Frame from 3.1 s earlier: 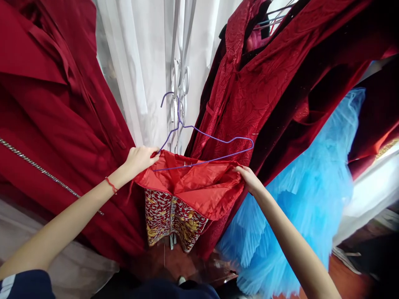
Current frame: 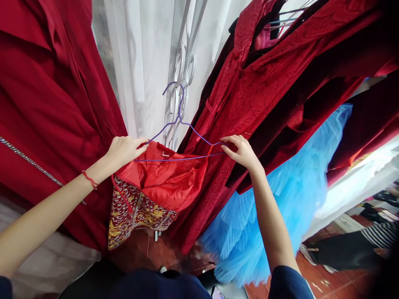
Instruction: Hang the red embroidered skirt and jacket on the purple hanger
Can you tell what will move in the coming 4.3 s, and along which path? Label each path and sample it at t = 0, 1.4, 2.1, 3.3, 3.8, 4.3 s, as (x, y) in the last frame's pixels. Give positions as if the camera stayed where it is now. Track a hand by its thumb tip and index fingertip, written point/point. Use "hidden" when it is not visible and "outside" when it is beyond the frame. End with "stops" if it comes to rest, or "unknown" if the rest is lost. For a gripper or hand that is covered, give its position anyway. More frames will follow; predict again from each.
red embroidered skirt: hidden (167, 193) (159, 200) (165, 200) (184, 202) (199, 208)
purple wire hanger: (181, 135) (185, 135) (189, 136) (190, 134) (190, 139) (194, 138)
right hand: (223, 145)/(221, 141) (232, 152)/(234, 158) (193, 193)/(182, 193) (208, 194)/(202, 195) (234, 176)/(239, 175) (257, 186)/(254, 180)

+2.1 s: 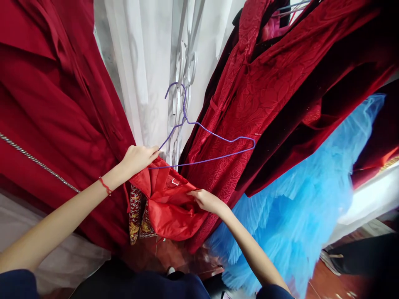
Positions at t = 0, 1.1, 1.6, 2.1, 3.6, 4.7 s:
red embroidered skirt: (163, 203) (169, 203) (188, 207) (203, 213) (203, 196) (177, 196)
purple wire hanger: (193, 137) (194, 136) (194, 140) (197, 139) (188, 135) (182, 131)
right hand: (198, 196)/(186, 195) (214, 197)/(208, 198) (241, 179)/(247, 179) (267, 192)/(264, 185) (244, 117)/(246, 132) (226, 123)/(239, 140)

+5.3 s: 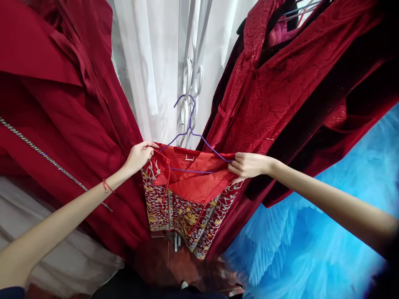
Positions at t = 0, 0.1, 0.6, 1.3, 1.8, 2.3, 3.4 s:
red embroidered skirt: (186, 199) (185, 199) (181, 200) (179, 201) (181, 201) (184, 202) (179, 211)
purple wire hanger: (190, 145) (190, 145) (190, 142) (190, 140) (189, 135) stops
left hand: (152, 150)/(157, 148) (154, 157)/(156, 150) (149, 156)/(146, 157) (145, 143)/(146, 146) (150, 149)/(145, 150) (153, 156)/(151, 160) (164, 154)/(157, 161)
right hand: (229, 182)/(235, 170) (228, 176)/(233, 170) (229, 161)/(227, 164) (209, 152)/(214, 153) (175, 164)/(177, 149) (178, 164)/(176, 162) (169, 176)/(170, 172)

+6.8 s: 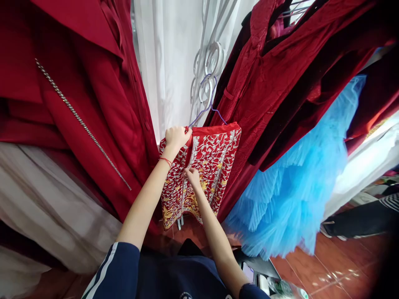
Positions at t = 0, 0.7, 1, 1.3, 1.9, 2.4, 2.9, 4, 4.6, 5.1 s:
left hand: (191, 127)/(183, 133) (189, 127)/(182, 134) (183, 125)/(174, 121) (174, 175)/(174, 172) (184, 178)/(185, 178) (187, 177)/(187, 181) (187, 174)/(188, 178) (189, 153)/(186, 152) (191, 153)/(188, 156) (193, 193)/(192, 199)
right hand: (185, 168)/(185, 172) (185, 169)/(185, 171) (187, 174)/(188, 177) (185, 174)/(185, 177) (185, 176)/(187, 179) (188, 159)/(189, 162) (187, 134)/(189, 138) (191, 144)/(191, 148) (191, 131)/(192, 130) (181, 124)/(183, 122)

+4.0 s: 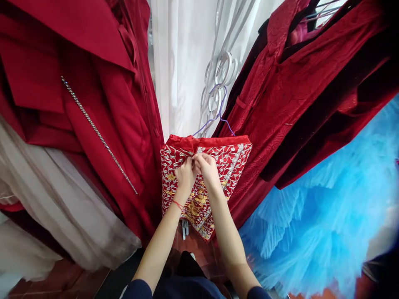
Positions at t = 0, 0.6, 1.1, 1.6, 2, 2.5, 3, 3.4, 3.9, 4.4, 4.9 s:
left hand: (193, 163)/(191, 162) (196, 164)/(193, 167) (195, 206)/(194, 212) (190, 201)/(189, 208) (184, 182)/(188, 184) (197, 146)/(196, 145) (192, 148)/(196, 147) (195, 147)/(194, 144) (198, 154)/(196, 154) (202, 150)/(195, 161) (197, 152)/(193, 167)
right hand: (195, 155)/(195, 159) (196, 141)/(197, 141) (187, 134)/(189, 132) unknown

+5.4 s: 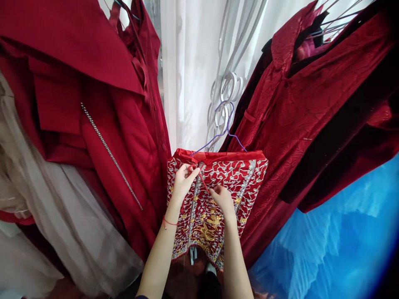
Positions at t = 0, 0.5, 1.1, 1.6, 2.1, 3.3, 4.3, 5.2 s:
red embroidered skirt: (209, 203) (211, 196) (213, 193) (213, 200) (213, 199) (216, 192) (216, 190) (209, 194)
left hand: (200, 168)/(193, 172) (203, 165)/(201, 162) (195, 155)/(194, 156) (191, 165)/(190, 162) (194, 168)/(197, 169) (209, 164)/(207, 163) (184, 157)/(182, 156) (177, 159)/(177, 159)
right hand: (210, 189)/(214, 194) (202, 167)/(201, 161) (225, 159)/(224, 162) (229, 167)/(227, 174) (218, 162)/(214, 166) (208, 162)/(203, 160) (218, 156)/(217, 157) (222, 160)/(221, 165)

